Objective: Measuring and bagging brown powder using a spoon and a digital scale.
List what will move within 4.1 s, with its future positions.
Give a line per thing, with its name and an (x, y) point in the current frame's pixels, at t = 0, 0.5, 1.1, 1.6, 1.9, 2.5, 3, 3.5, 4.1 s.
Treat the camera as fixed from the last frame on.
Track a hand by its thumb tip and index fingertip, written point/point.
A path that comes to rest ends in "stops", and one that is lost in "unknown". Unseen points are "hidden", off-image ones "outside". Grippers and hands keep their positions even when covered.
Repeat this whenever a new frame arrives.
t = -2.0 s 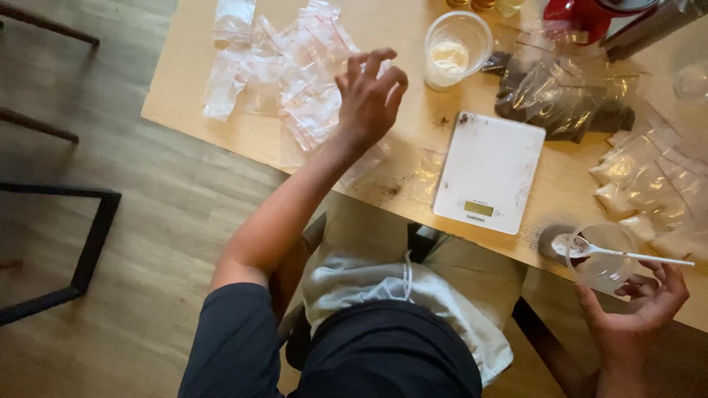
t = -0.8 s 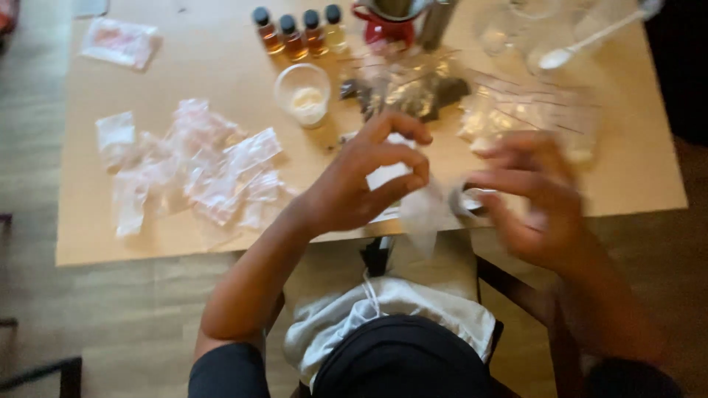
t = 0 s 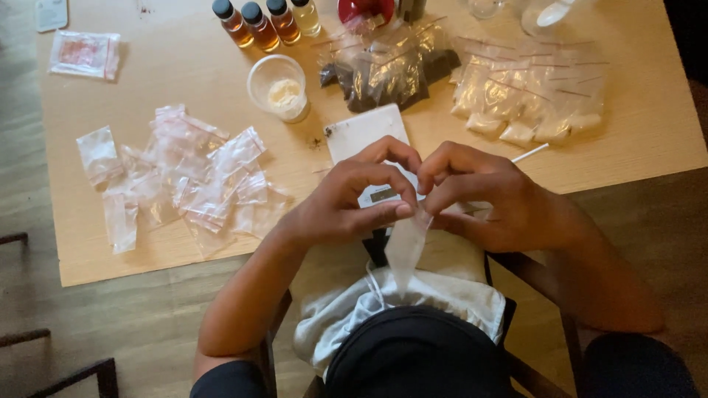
small clear zip bag: (406, 245) (412, 248) (408, 214) (415, 189) (408, 190) (405, 188) (437, 174) (451, 202) (443, 204)
white plastic spoon: (524, 155) (524, 155) (524, 155) (524, 155) (524, 155) (524, 155) (522, 162) (532, 166) (522, 169)
clear plastic cup of brown powder: (473, 206) (473, 206) (473, 206) (473, 206) (473, 206) (473, 206) (473, 206) (473, 206) (504, 165)
left hand: (409, 210)/(415, 208) (413, 217)/(420, 214) (400, 179)/(400, 180) (429, 205)/(442, 166) (428, 208)/(428, 190) (428, 213)/(413, 188) (463, 180)/(435, 169) (490, 225)/(453, 177) (491, 206)/(446, 173)
right hand: (427, 225)/(424, 222) (426, 223)/(423, 220) (429, 193)/(433, 201) (424, 184)/(426, 181) (427, 196)/(428, 192) (481, 160)/(482, 147) (520, 160)/(543, 122) (501, 171)/(495, 164) (492, 216)/(482, 208)

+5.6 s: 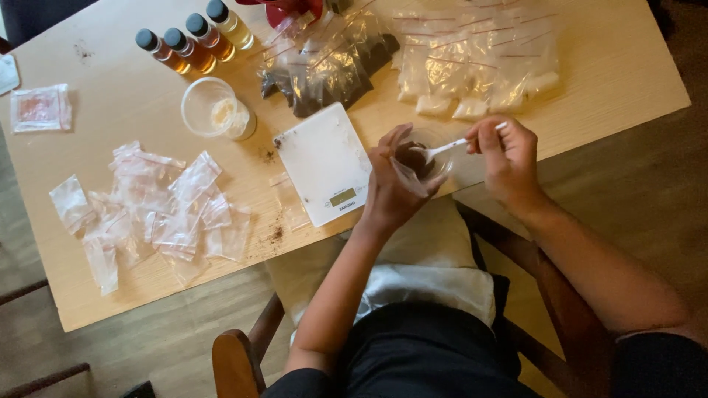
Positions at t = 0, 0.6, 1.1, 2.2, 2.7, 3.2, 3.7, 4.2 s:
small clear zip bag: (407, 180) (398, 185) (383, 185) (391, 197) (391, 199) (399, 185) (412, 178) (425, 185)
white plastic spoon: (454, 145) (460, 142) (449, 146) (450, 149) (456, 143) (486, 129) (474, 146) (453, 193)
left hand: (445, 174)/(402, 129) (440, 194)/(393, 154) (418, 192)/(377, 168) (422, 211)/(387, 177) (419, 213)/(388, 181) (426, 196)/(393, 167) (439, 196)/(407, 159) (450, 212)/(426, 171)
right hand: (484, 121)/(468, 139) (498, 110)/(480, 130) (476, 129)/(464, 147) (482, 119)/(468, 140) (497, 109)/(478, 129) (549, 100)/(526, 114) (536, 113)/(511, 134) (487, 224)/(465, 211)

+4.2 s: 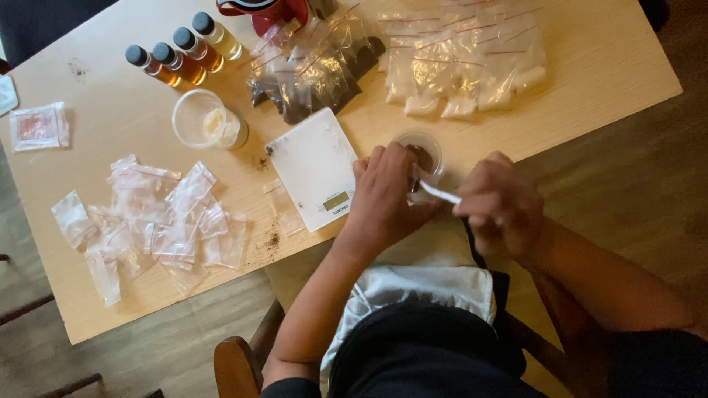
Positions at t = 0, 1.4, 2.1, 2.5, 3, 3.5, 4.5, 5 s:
small clear zip bag: (416, 186) (390, 199) (390, 192) (380, 196) (384, 193) (401, 190) (408, 197) (375, 204)
white plastic spoon: (439, 193) (422, 156) (435, 152) (448, 140) (458, 135) (466, 149) (441, 201) (450, 149)
left hand: (441, 212)/(416, 172) (417, 198)/(379, 181) (411, 190)/(379, 175) (404, 193)/(370, 177) (409, 192)/(373, 177) (422, 192)/(388, 176) (424, 205)/(399, 179) (403, 203)/(368, 184)
right hand: (473, 224)/(453, 211) (433, 157)/(428, 162) (463, 127)/(451, 143) (485, 103)/(468, 123) (510, 100)/(490, 118) (524, 120)/(504, 139) (492, 226)/(468, 219) (482, 147)/(465, 153)

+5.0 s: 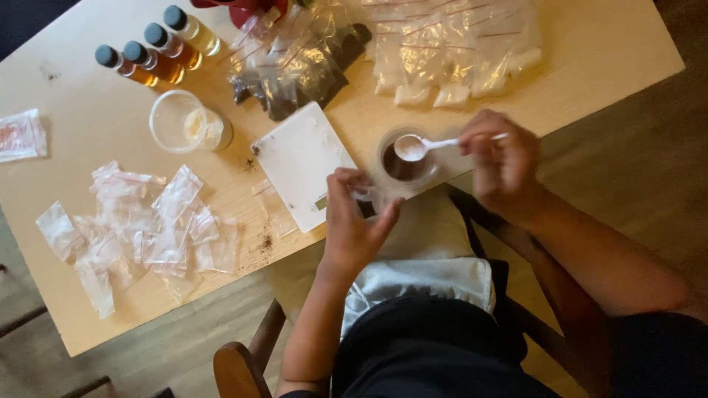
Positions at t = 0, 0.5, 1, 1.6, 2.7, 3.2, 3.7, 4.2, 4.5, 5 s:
small clear zip bag: (368, 202) (380, 207) (381, 205) (371, 203) (399, 193) (375, 198) (377, 202) (381, 201) (376, 199) (375, 193)
white plastic spoon: (445, 143) (417, 156) (427, 150) (441, 138) (435, 201) (458, 156) (416, 150) (420, 156) (432, 141) (450, 131)
left hand: (398, 199)/(360, 183) (409, 207)/(373, 190) (411, 206)/(374, 187) (400, 202)/(365, 183) (415, 197)/(391, 172) (404, 198)/(370, 178) (405, 205)/(369, 187) (409, 204)/(375, 182) (404, 202)/(369, 179) (406, 193)/(369, 175)
right hand: (478, 140)/(460, 146) (422, 162)/(428, 163) (453, 129)/(441, 147) (483, 94)/(465, 117) (481, 241)/(457, 226) (550, 154)/(517, 155) (423, 158)/(425, 156) (439, 139)/(430, 154) (466, 104)/(450, 126) (510, 91)/(485, 113)

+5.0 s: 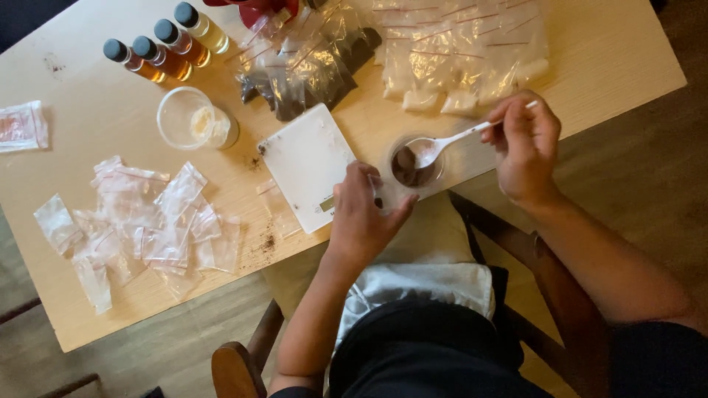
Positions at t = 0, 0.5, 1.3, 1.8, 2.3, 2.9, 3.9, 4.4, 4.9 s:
small clear zip bag: (382, 196) (353, 196) (281, 241) (319, 201) (380, 187) (403, 189) (369, 178) (358, 169) (328, 173)
white plastic spoon: (459, 136) (465, 137) (462, 138) (458, 136) (483, 138) (464, 167) (406, 163) (444, 109) (516, 64)
left hand: (412, 196)/(376, 177) (374, 204)/(352, 176) (259, 262)/(283, 211) (343, 211)/(321, 187) (409, 194)/(375, 170) (423, 205)/(396, 174) (395, 189)/(362, 159) (388, 183)/(355, 150) (359, 179)/(317, 152)
right hand: (521, 99)/(494, 119) (527, 102)/(504, 123) (504, 107)/(489, 125) (500, 105)/(486, 120) (547, 114)/(532, 127) (523, 147)/(505, 159) (410, 166)/(414, 177) (502, 54)/(483, 80) (529, 29)/(522, 59)

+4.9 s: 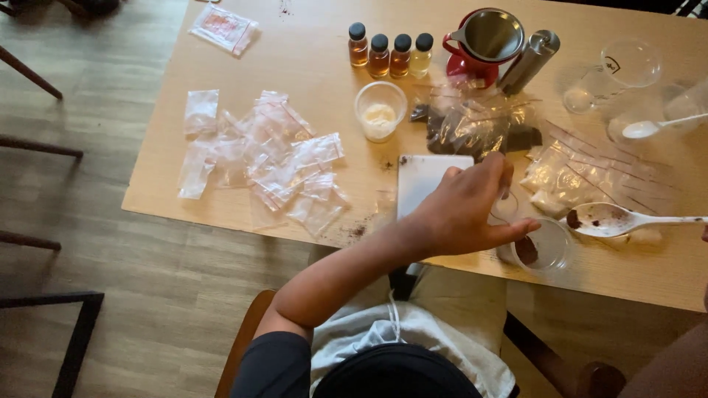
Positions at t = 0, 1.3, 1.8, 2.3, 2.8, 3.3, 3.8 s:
small clear zip bag: (504, 208) (506, 210) (530, 200) (531, 206) (526, 216) (529, 201) (528, 195)
white plastic spoon: (647, 220) hidden (532, 238) stops
left hand: (531, 226)/(506, 188) (539, 230)/(507, 191) (539, 217)/(530, 184) (533, 206)/(528, 202) (531, 202)/(526, 209) (521, 182)/(528, 198) (516, 179)/(522, 188)
right hand: (686, 202)/(665, 220) (519, 233)/(518, 210) (556, 201)/(554, 205) (563, 206)/(560, 207) (562, 215)/(560, 213) (563, 199)/(566, 202) (568, 199)/(563, 202)

